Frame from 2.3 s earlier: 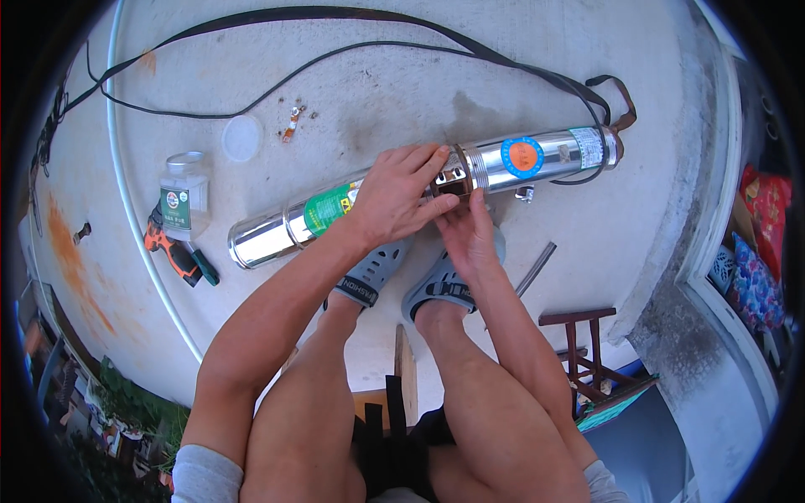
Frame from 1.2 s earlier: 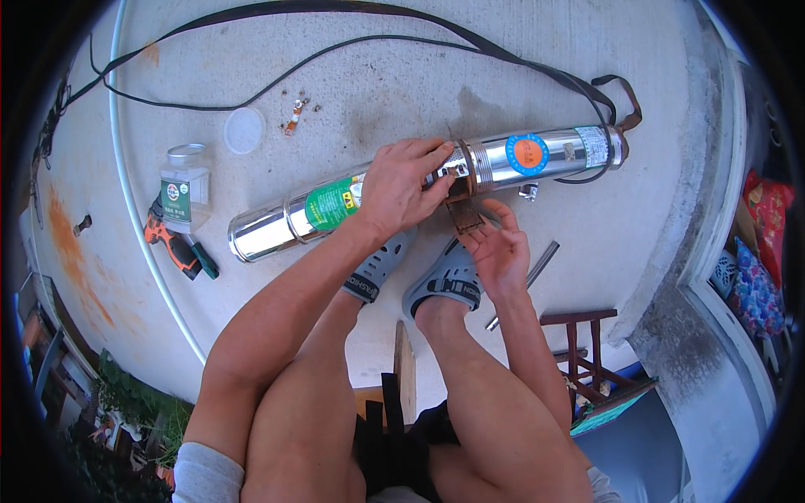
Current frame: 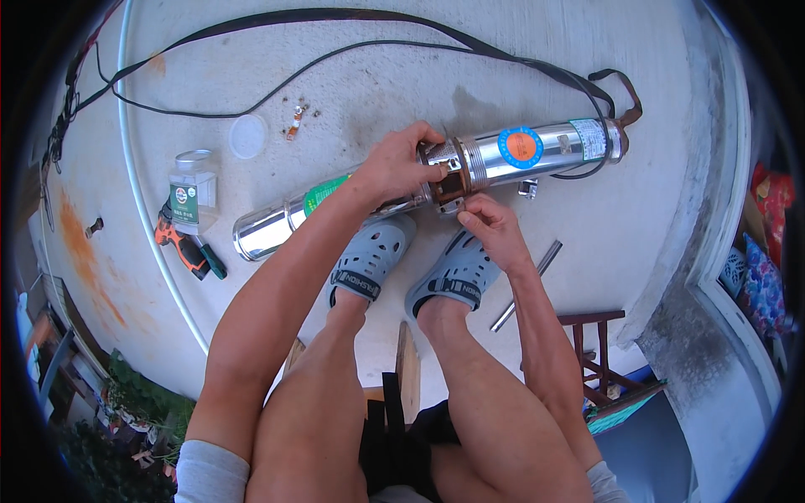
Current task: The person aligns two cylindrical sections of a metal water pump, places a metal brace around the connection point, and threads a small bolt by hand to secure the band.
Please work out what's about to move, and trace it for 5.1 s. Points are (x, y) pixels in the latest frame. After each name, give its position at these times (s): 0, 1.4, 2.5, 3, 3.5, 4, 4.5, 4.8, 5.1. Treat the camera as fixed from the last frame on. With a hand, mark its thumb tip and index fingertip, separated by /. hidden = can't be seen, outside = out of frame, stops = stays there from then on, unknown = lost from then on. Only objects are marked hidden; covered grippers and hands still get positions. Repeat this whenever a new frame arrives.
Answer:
right hand: (460, 218)/(461, 217) (456, 200)/(458, 196) (457, 197)/(466, 147) (457, 199)/(459, 150) (457, 195)/(460, 151) (457, 194)/(459, 157) (458, 195)/(461, 159) (458, 194)/(461, 156) (461, 195)/(458, 152)

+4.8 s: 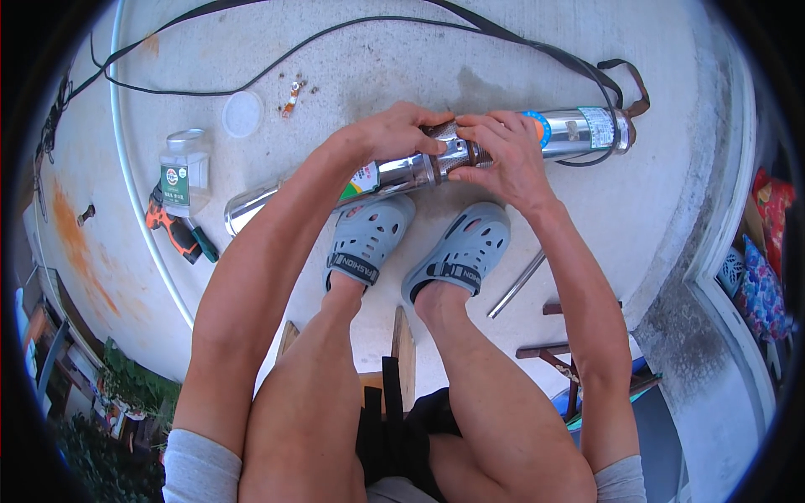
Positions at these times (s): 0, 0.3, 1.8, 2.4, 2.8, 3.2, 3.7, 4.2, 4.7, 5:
perforated metal band: (450, 148) (450, 150) (439, 168) (458, 152) stops
small bolt: hidden hidden hidden (491, 142) (484, 148) (460, 146) stops
left hand: (443, 150)/(450, 118) (440, 153)/(449, 120) (475, 155)/(474, 130) (446, 155)/(461, 130) (443, 152)/(454, 122) stops
right hand: (460, 177)/(465, 137) (463, 178)/(461, 133) (348, 90)/(347, 87) (495, 149)/(492, 138) (487, 157)/(488, 149) (470, 150)/(469, 144) (469, 155)/(470, 148) stops

